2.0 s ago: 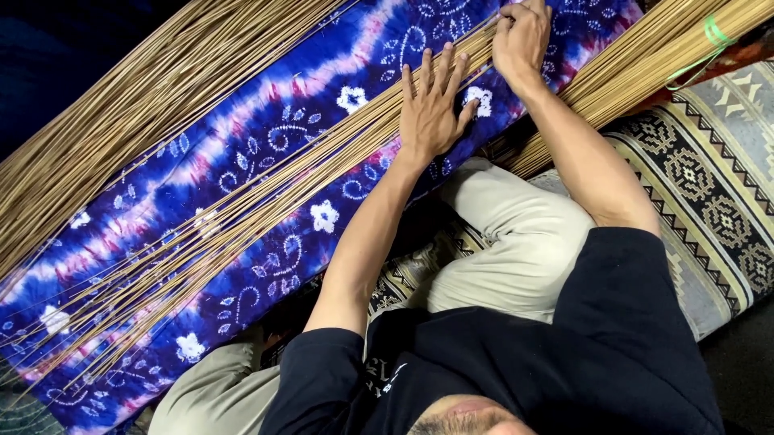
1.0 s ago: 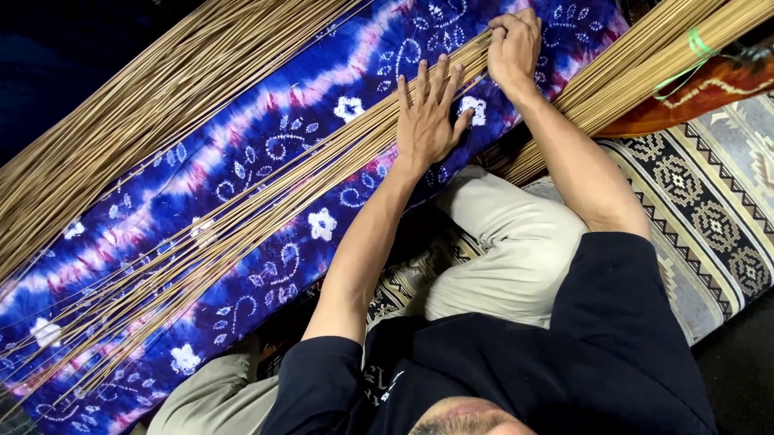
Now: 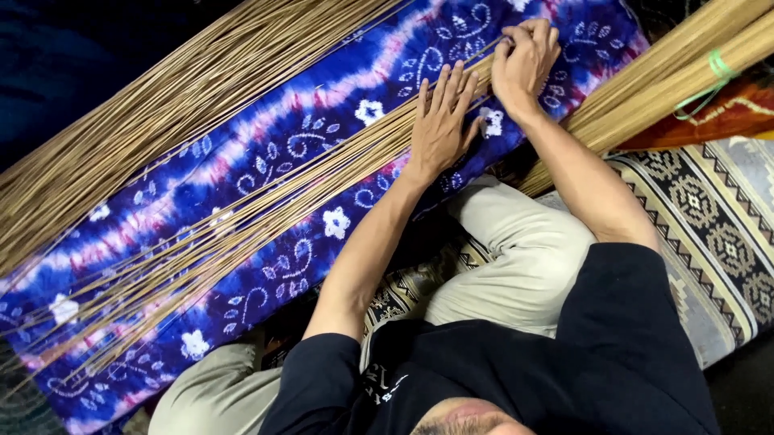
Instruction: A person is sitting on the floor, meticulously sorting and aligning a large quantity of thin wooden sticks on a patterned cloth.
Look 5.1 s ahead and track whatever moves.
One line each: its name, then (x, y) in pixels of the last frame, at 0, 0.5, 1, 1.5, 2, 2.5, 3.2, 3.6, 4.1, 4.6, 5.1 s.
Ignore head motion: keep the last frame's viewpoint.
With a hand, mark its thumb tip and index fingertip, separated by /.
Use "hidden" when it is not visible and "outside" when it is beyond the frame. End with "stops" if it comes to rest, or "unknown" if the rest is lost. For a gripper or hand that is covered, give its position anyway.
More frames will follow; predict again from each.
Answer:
thin wooden stick: hidden hidden hidden hidden (215, 123) (210, 116) (100, 190) (153, 218) (217, 218) (139, 225) (211, 185)
left hand: (483, 116)/(472, 72) (342, 157)/(322, 123) (192, 179)/(163, 156) (180, 174)/(156, 159) (163, 171)/(156, 166) (140, 172)/(131, 159) (85, 229)/(74, 219) (157, 247)/(142, 229) (240, 254)/(239, 236) (230, 259)/(228, 254) (179, 205)/(169, 201)
right hand: (505, 40)/(504, 33) (396, 81)/(400, 65) (275, 94)/(270, 88) (269, 84)/(272, 84) (278, 77)/(273, 75) (269, 57)/(262, 56) (234, 26)/outside (149, 232)/(105, 191) (175, 215)/(135, 192) (226, 206)/(208, 219) (294, 139)/(268, 143)

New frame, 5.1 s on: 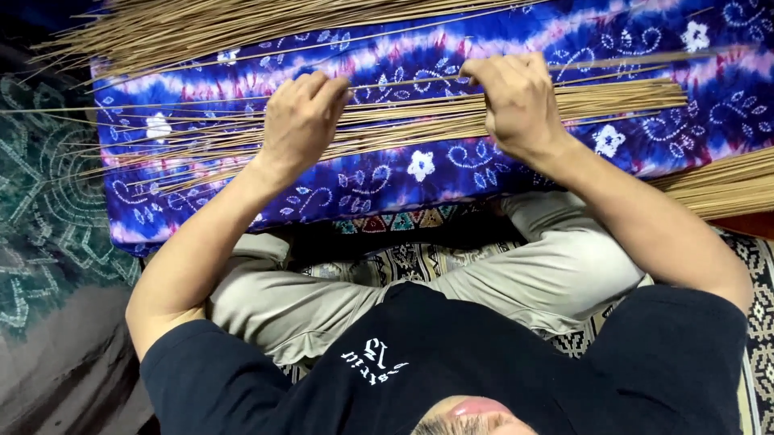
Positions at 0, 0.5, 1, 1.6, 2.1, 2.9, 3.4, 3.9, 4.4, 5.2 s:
thin wooden stick: (387, 85) (406, 105) (410, 110) hidden hidden hidden hidden hidden hidden hidden
thin wooden stick: hidden hidden hidden (371, 24) (365, 50) (351, 36) (413, 76) (448, 60) (329, 67) (391, 96)
left hand: (351, 88)/(344, 80) (375, 110)/(373, 105) (367, 133)/(371, 127) (286, 52)/(286, 32) (282, 59)/(282, 47) (284, 76)/(285, 70) (363, 108)/(371, 85) (396, 126)/(408, 108) (417, 144)/(423, 132) (343, 104)/(337, 100)
right hand: (491, 78)/(466, 69) (452, 100)/(453, 97) (460, 115)/(461, 115) (432, 36)/(428, 14) (440, 35)/(440, 36) outside (436, 69)/(449, 22) (423, 84)/(416, 45) (424, 98)/(403, 91) (501, 89)/(488, 80)

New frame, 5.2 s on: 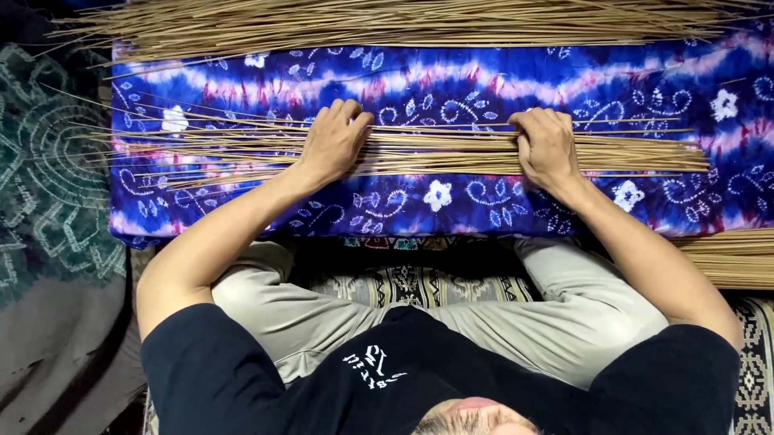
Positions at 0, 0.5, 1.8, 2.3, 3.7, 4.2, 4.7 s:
thin wooden stick: hidden hidden (427, 58) (424, 59) (424, 81) (421, 124) hidden
left hand: (370, 128)/(365, 123) (374, 137)/(369, 135) (393, 76)/(385, 50) (390, 76)/(383, 52) (370, 81)/(373, 75) (362, 134)/(357, 134) (363, 91)/(355, 77)
right hand: (522, 134)/(511, 124) (507, 133)/(503, 133) (477, 71)/(475, 55) (480, 64)/(477, 56) (516, 80)/(507, 79) (509, 127)/(506, 126) (476, 96)/(477, 73)

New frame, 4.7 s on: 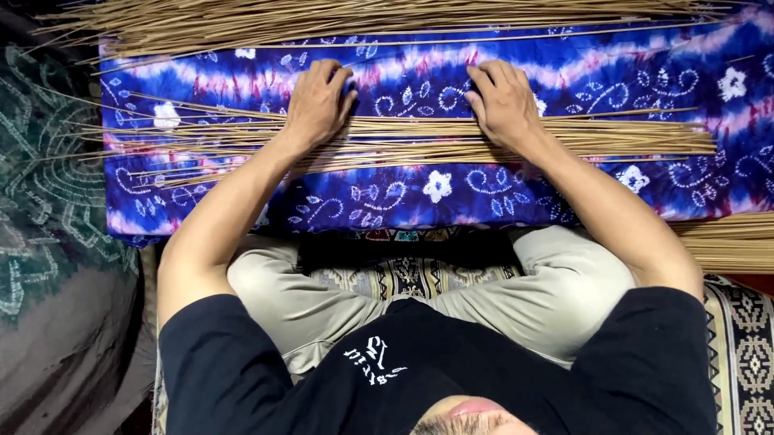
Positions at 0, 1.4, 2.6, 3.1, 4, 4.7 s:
thin wooden stick: (441, 41) (431, 34) (463, 86) (493, 98) (347, 69) (424, 129)
left hand: (355, 90)/(347, 76) (328, 27)/(343, 9) (416, 117)/(434, 100) (448, 131)/(459, 118) (435, 111)/(460, 94) (385, 155)/(383, 149)
right hand: (469, 93)/(471, 69) (528, 45)/(520, 42) (428, 108)/(424, 91) (451, 144)/(450, 107) (475, 120)/(470, 106) (447, 150)/(453, 143)

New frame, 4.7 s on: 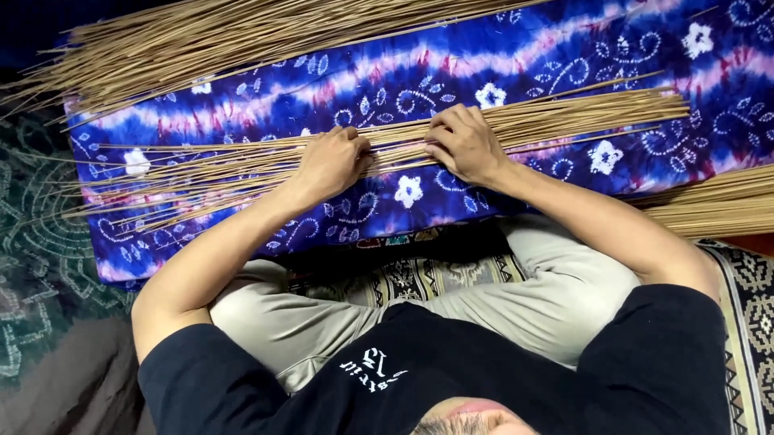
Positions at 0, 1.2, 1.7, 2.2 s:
left hand: (364, 158)/(362, 152) (483, 11)/(483, 2) (478, 28)/(489, 10) (500, 28)/(497, 14)
right hand: (424, 144)/(429, 135) (565, 3)/outside unknown

